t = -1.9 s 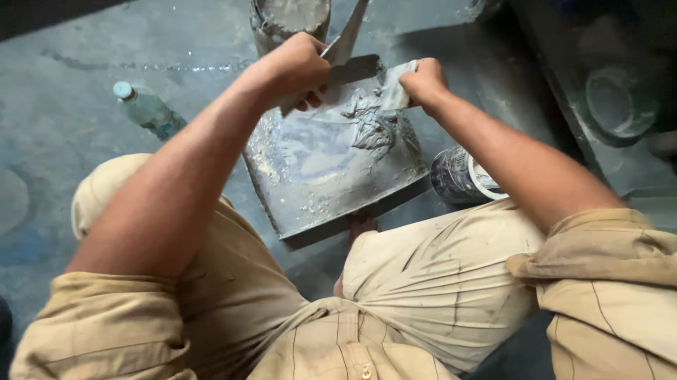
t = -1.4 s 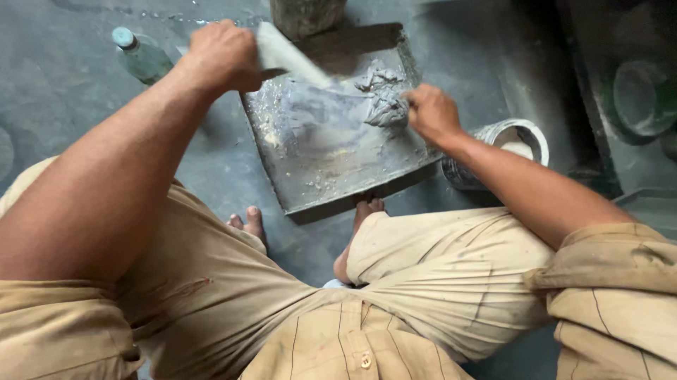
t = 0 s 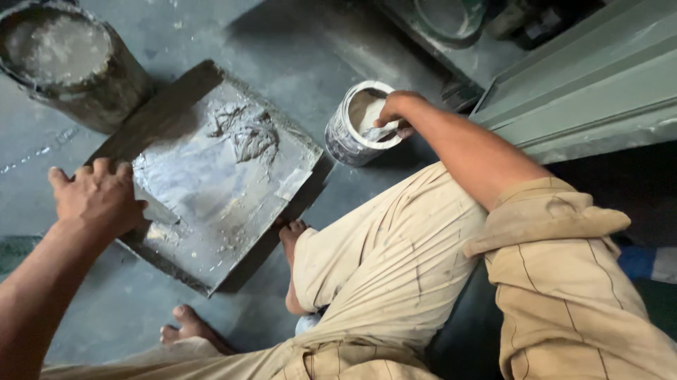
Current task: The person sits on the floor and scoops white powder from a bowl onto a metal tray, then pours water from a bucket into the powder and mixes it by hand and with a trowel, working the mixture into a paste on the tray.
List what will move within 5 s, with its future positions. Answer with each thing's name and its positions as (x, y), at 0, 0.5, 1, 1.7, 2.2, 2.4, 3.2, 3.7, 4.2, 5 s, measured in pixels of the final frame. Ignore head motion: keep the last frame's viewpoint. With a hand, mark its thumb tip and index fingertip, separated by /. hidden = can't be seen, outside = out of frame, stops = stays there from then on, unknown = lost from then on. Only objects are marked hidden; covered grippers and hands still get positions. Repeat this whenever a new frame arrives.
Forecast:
wide metal putty knife: (148, 205) (144, 195) (118, 214) stops
round green sieve: (450, 13) (450, 13) (446, 4) (164, 94) (146, 148) (139, 177) (115, 181) (134, 157) (177, 155) (143, 148)
left hand: (146, 210)/(127, 170) (122, 197)/(130, 189) (100, 204)/(84, 197) (101, 81)/(117, 105) (112, 177)/(109, 172) (105, 199)/(102, 198) (81, 205)/(76, 211) (91, 183)/(90, 185) (131, 167)/(123, 171) (96, 158)/(91, 166)
right hand: (372, 125)/(389, 123) (418, 35)/(445, 27) (435, 28)/(449, 21) (256, 88)/(242, 80) (319, 105)/(322, 72) (381, 131)/(403, 112) (376, 128)/(394, 131) (364, 118)/(377, 120) (383, 117)/(390, 108) (377, 113)/(379, 107)

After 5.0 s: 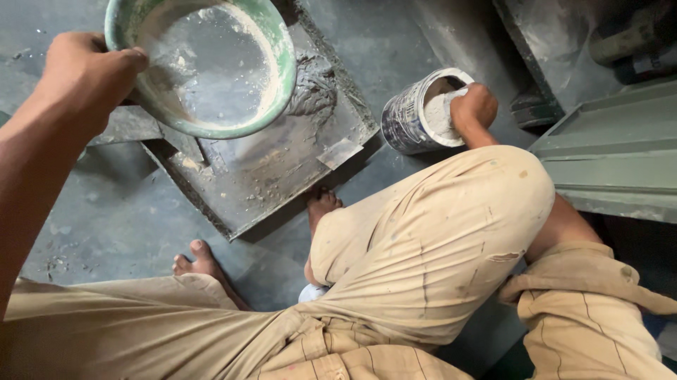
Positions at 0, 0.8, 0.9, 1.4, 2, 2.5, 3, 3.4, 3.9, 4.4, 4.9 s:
round green sieve: (201, 58) (245, 75) (264, 80) (340, 111) (232, 102) (229, 133) (232, 138) (237, 137) (216, 122) (217, 115) (232, 121)
powder-coated white rectangular scoop sheet: (453, 109) (458, 118) (461, 119) (486, 113) (357, 55) (238, 126) (266, 103) (307, 52) outside outside (471, 96)
left hand: (141, 56)/(133, 64) (196, 87)/(187, 90) (216, 90)/(207, 92) (296, 115)/(292, 116) (173, 124)/(178, 118) (180, 150)/(182, 145) (180, 145)/(173, 126) (185, 138)/(176, 118) (168, 126)/(156, 107) (173, 120)/(163, 103) (186, 135)/(176, 116)
right hand: (463, 96)/(467, 90) (475, 112)/(476, 108) (479, 114)/(481, 111) (511, 112)/(514, 112) (388, 35)/(382, 34) (249, 105)/(252, 100) (277, 79)/(271, 65) (332, 29)/(322, 14) outside outside (496, 83)/(496, 80)

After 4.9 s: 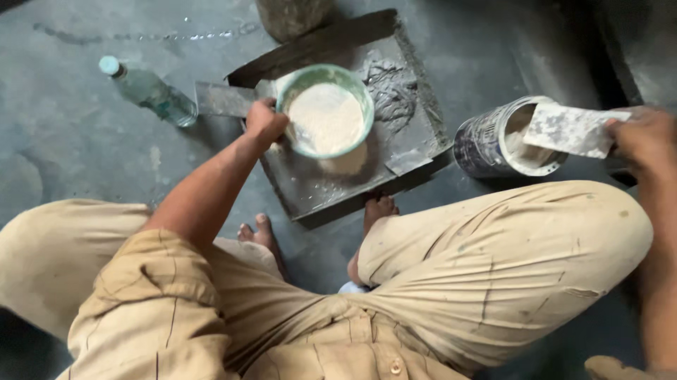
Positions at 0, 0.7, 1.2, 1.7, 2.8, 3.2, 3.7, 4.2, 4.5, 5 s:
round green sieve: (325, 111) (325, 94) (327, 97) (317, 84) (325, 87) (338, 89) (336, 92) (320, 105) (318, 109) (315, 97)
powder-coated white rectangular scoop sheet: (572, 130) (556, 135) (536, 142) (535, 148) (575, 150) (579, 96) (389, 73) (348, 91) (377, 84) (432, 40)
left hand: (284, 115)/(279, 97) (294, 91)/(291, 75) (287, 94)/(286, 78) (284, 87)/(281, 72) (289, 89)/(287, 71) (291, 83)/(292, 65) (287, 87)/(294, 72) (276, 95)/(278, 80) (278, 95)/(278, 79) (274, 89)/(274, 69)
right hand: (606, 120)/(607, 117) (583, 129)/(597, 126) (548, 133)/(553, 128) (553, 141)/(559, 139) (604, 158)/(608, 158) (621, 99)/(613, 93) (415, 55)/(412, 56) (357, 63)/(361, 64) (396, 55)/(390, 48) (466, 15)/(460, 3)

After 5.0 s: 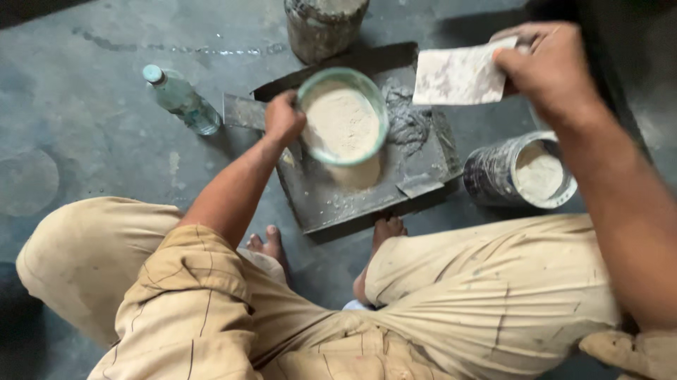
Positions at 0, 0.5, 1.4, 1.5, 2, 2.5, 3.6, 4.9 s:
round green sieve: (341, 116) (341, 114) (338, 109) (346, 119) (344, 114) (356, 118) (410, 116) (389, 108)
powder-coated white rectangular scoop sheet: (462, 74) (530, 47) (566, 162) (565, 157) (542, 176) (544, 178) (556, 187) (444, 92)
left hand: (304, 107)/(305, 89) (311, 112)/(309, 95) (309, 111)/(309, 96) (316, 115)/(314, 96) (317, 117)/(317, 104) (320, 120)/(319, 111) (375, 112)/(374, 93) (343, 100)/(344, 86)
right hand: (496, 54)/(490, 44) (589, 35)/(601, 25) (591, 161)/(597, 155) (582, 166)/(586, 157) (555, 167)/(560, 162) (549, 166)/(560, 167) (582, 189)/(580, 191) (474, 80)/(467, 80)

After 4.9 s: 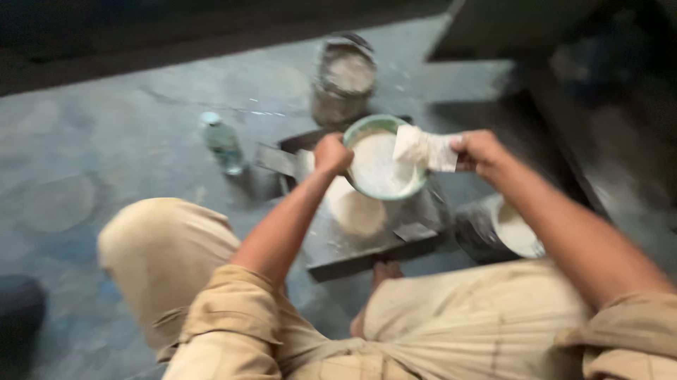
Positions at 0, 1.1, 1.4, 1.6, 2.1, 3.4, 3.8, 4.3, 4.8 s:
round green sieve: (385, 157) (349, 177) (344, 170) (347, 174) (348, 170) (357, 178) (354, 164) (354, 163) (349, 155)
powder-coated white rectangular scoop sheet: (427, 149) (440, 152) (482, 150) (510, 155) (555, 208) (511, 229) (514, 229) (511, 232) (513, 235)
left hand: (350, 149)/(351, 140) (318, 163)/(316, 148) (317, 166)/(316, 153) (317, 167)/(316, 152) (321, 170)/(319, 160) (325, 162)/(323, 146) (323, 161)/(321, 146) (329, 163)/(328, 147) (325, 155)/(327, 144)
right hand: (450, 141)/(445, 141) (462, 141)/(458, 134) (512, 139)/(511, 137) (544, 145)/(543, 142) (585, 202)/(587, 199) (518, 219)/(523, 218) (520, 218)/(526, 217) (527, 223)/(529, 223) (530, 232)/(529, 230)

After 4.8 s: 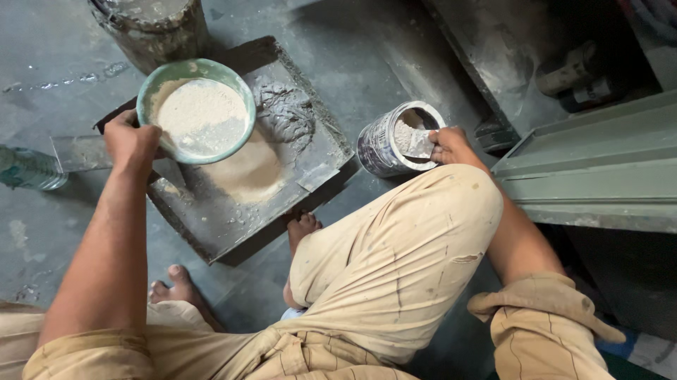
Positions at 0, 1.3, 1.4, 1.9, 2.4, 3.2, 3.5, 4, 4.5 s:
round green sieve: (196, 111) (322, 124) (312, 122) (239, 128) (206, 138) (214, 153) (217, 149) (218, 138) (217, 145)
powder-coated white rectangular scoop sheet: (417, 142) (437, 98) (419, 88) (282, 112) (249, 111) (392, 58) (407, 54) (419, 57) (436, 87)
left hand: (157, 122)/(155, 104) (271, 121)/(274, 106) (261, 122)/(267, 108) (186, 130)/(190, 114) (156, 144)/(147, 124) (171, 154)/(163, 132) (175, 152)/(161, 132) (176, 148)/(174, 130) (172, 143)/(164, 125)
right hand: (431, 135)/(430, 133) (469, 96)/(463, 94) (452, 81)/(445, 81) (292, 89)/(290, 93) (253, 87)/(258, 84) (420, 46)/(425, 41) (432, 51)/(436, 45) (428, 53)/(429, 43) (457, 81)/(456, 69)

